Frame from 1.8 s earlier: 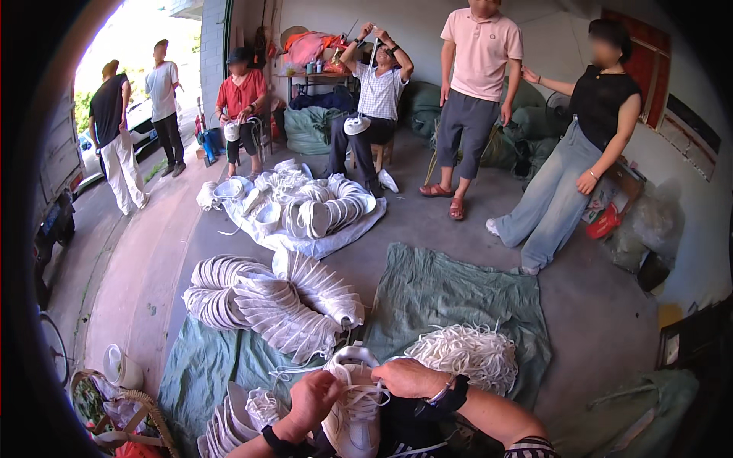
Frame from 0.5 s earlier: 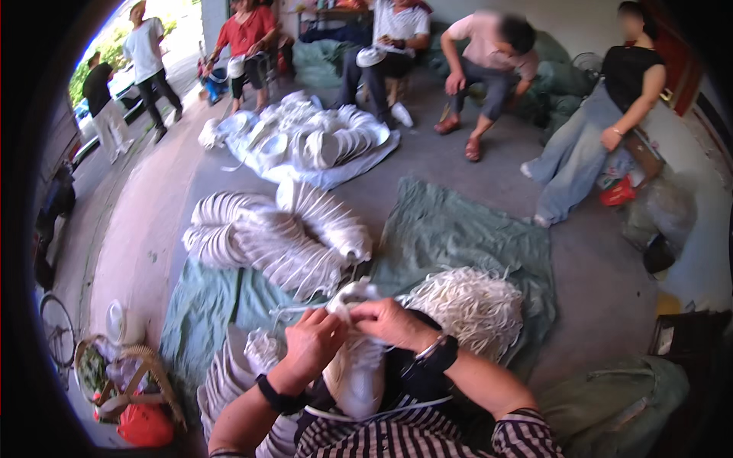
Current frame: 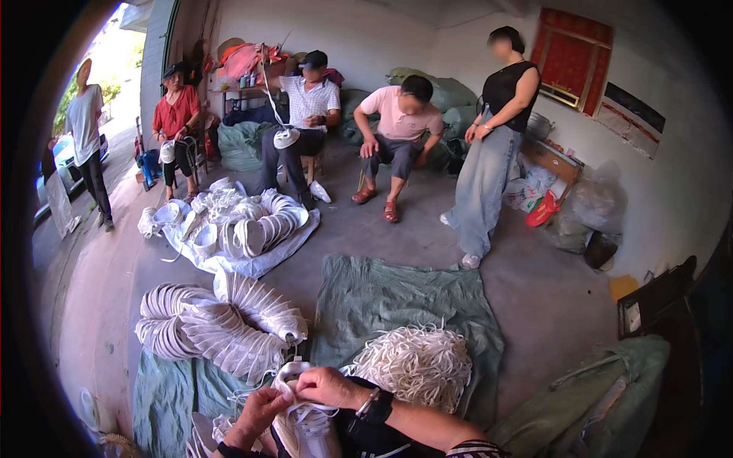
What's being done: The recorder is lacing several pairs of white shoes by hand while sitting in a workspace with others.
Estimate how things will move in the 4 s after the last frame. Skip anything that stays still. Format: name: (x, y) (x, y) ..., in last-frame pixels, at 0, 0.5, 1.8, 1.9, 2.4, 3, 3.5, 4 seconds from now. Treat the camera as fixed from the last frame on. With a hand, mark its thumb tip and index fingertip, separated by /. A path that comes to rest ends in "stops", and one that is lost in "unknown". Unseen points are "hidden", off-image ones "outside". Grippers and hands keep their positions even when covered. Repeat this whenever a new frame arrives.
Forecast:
white shoe upper: (306, 424) (310, 423) (230, 418) (222, 417) (290, 436) hidden hidden hidden
white shoe upper: hidden hidden (297, 431) (313, 418) (315, 405) (305, 421) (308, 429) (311, 421)
white shoelace: (300, 406) (314, 397) (201, 412) (192, 414) hidden hidden hidden hidden
left hand: (289, 398)/(289, 404) (286, 396)/(294, 403) (213, 385)/(229, 370) (205, 398)/(218, 382) (271, 376)/(277, 376) (264, 379)/(277, 381) (306, 400)/(279, 365) (299, 407)/(289, 369)
right hand: (301, 391)/(302, 389) (344, 382)/(348, 383) (294, 381)/(289, 374) (318, 373)/(308, 364) (316, 361)/(306, 345) (301, 366)/(304, 364) (302, 371)/(304, 370) (318, 377)/(311, 367)

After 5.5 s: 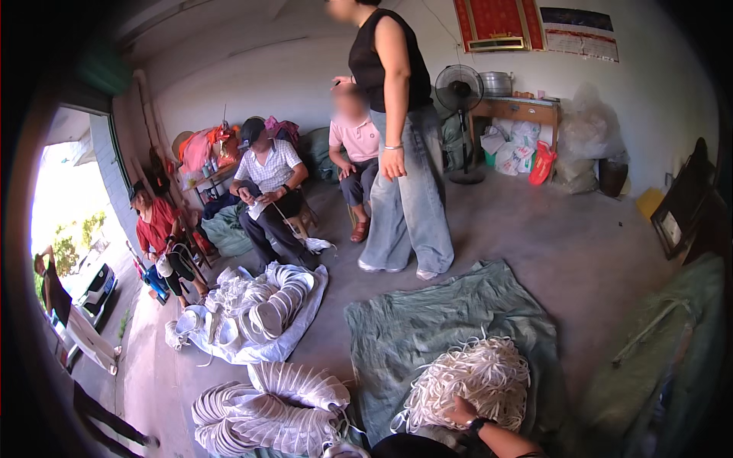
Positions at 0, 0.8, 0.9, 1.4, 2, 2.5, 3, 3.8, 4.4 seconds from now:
white shoelace: hidden hidden hidden hidden hidden outside (418, 457) (468, 427) hidden
right hand: (441, 414)/(451, 401) (478, 422)/(478, 420) (477, 417)/(477, 416) (403, 421)/(390, 418) outside outside (504, 381)/(501, 385) (560, 301)/(560, 294) (346, 438)/(334, 427)

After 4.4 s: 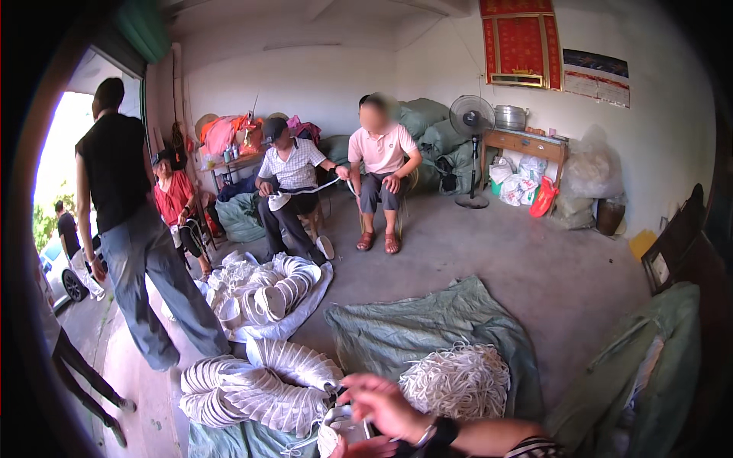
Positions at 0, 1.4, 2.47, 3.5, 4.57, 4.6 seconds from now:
white shoelace: hidden (540, 419) (472, 426) (432, 439) outside outside
left hand: (331, 442)/(376, 438) (197, 443)/(199, 442) outside outside stops
right hand: (359, 390)/(348, 381) (610, 334)/(609, 333) (476, 356)/(475, 351) outside outside outside

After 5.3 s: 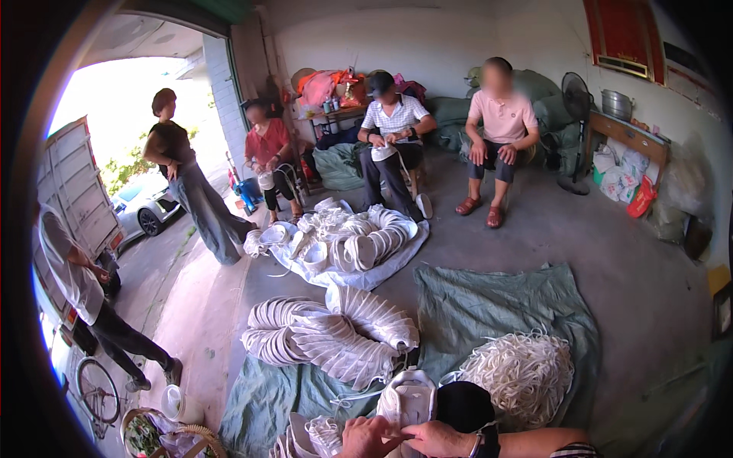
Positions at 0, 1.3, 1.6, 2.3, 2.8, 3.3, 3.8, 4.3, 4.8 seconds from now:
white shoe upper: (408, 406) (399, 402) (395, 397) (421, 409) (425, 414) (415, 406) (400, 396) (400, 397) (391, 422)
white shoelace: (400, 434) hidden hidden (464, 428) (478, 417) hidden hidden hidden hidden
left hand: (399, 434)/(396, 424) (402, 441)/(399, 436) (403, 434)/(402, 427) (408, 429)/(412, 411) (406, 442)/(413, 426) (412, 438)/(420, 426) (421, 442)/(429, 426) (420, 435)/(425, 428) (442, 445)/(439, 439)
right hand: (408, 438)/(403, 431) (410, 432)/(407, 428) (416, 410)/(414, 407) (465, 400)/(465, 395) unknown

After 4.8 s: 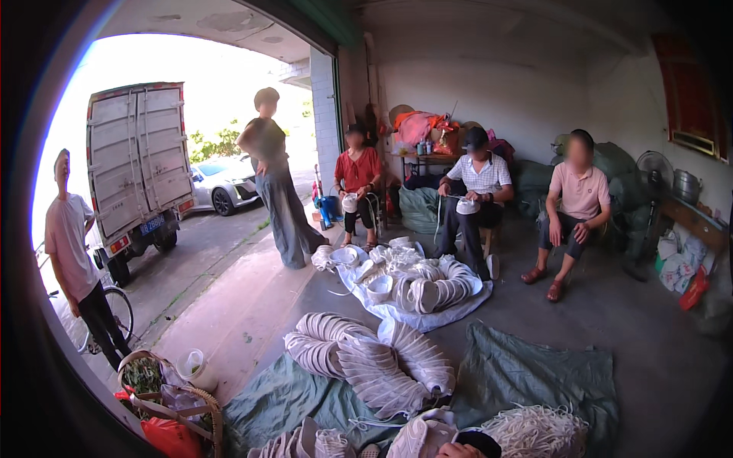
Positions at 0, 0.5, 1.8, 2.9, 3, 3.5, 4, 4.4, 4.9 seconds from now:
white shoe upper: (421, 439) (435, 431) hidden (434, 428) (439, 426) (436, 426) (435, 425) (433, 431) (428, 439)
white shoelace: hidden hidden hidden hidden hidden (434, 435) (425, 442) (417, 448) (408, 454)
left hand: outside (444, 447)/(442, 445) (448, 435)/(453, 431) (432, 445)/(436, 442) (431, 449)/(434, 446) (420, 436)/(427, 432) (413, 443)/(415, 443) (412, 452)/(413, 452) (404, 452)/(409, 442)
right hand: outside outside outside outside/(431, 457) outside/(428, 455) (450, 442)/(440, 442) (423, 447)/(417, 442) outside/(407, 456) outside/(409, 457)

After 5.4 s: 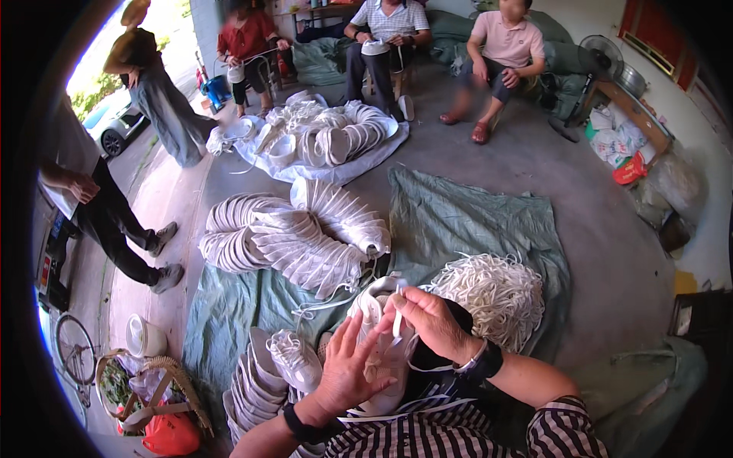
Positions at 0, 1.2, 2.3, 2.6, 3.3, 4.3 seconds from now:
white shoe upper: (379, 346) (385, 347) (384, 344) (384, 338) (381, 326) (384, 338)
white shoelace: (399, 321) (472, 321) (409, 326) (409, 336) (412, 338) (416, 335)
left hand: (388, 379)/(380, 322) (420, 353)/(422, 356) (379, 389)/(378, 350) (387, 372)/(395, 365) (386, 359)/(388, 350) (401, 374)/(398, 367)
right hand: (402, 295)/(390, 308) (548, 235)/(540, 219) (427, 310)/(431, 320) (410, 363)/(407, 359) (404, 364)/(403, 357) (431, 331)/(428, 339)

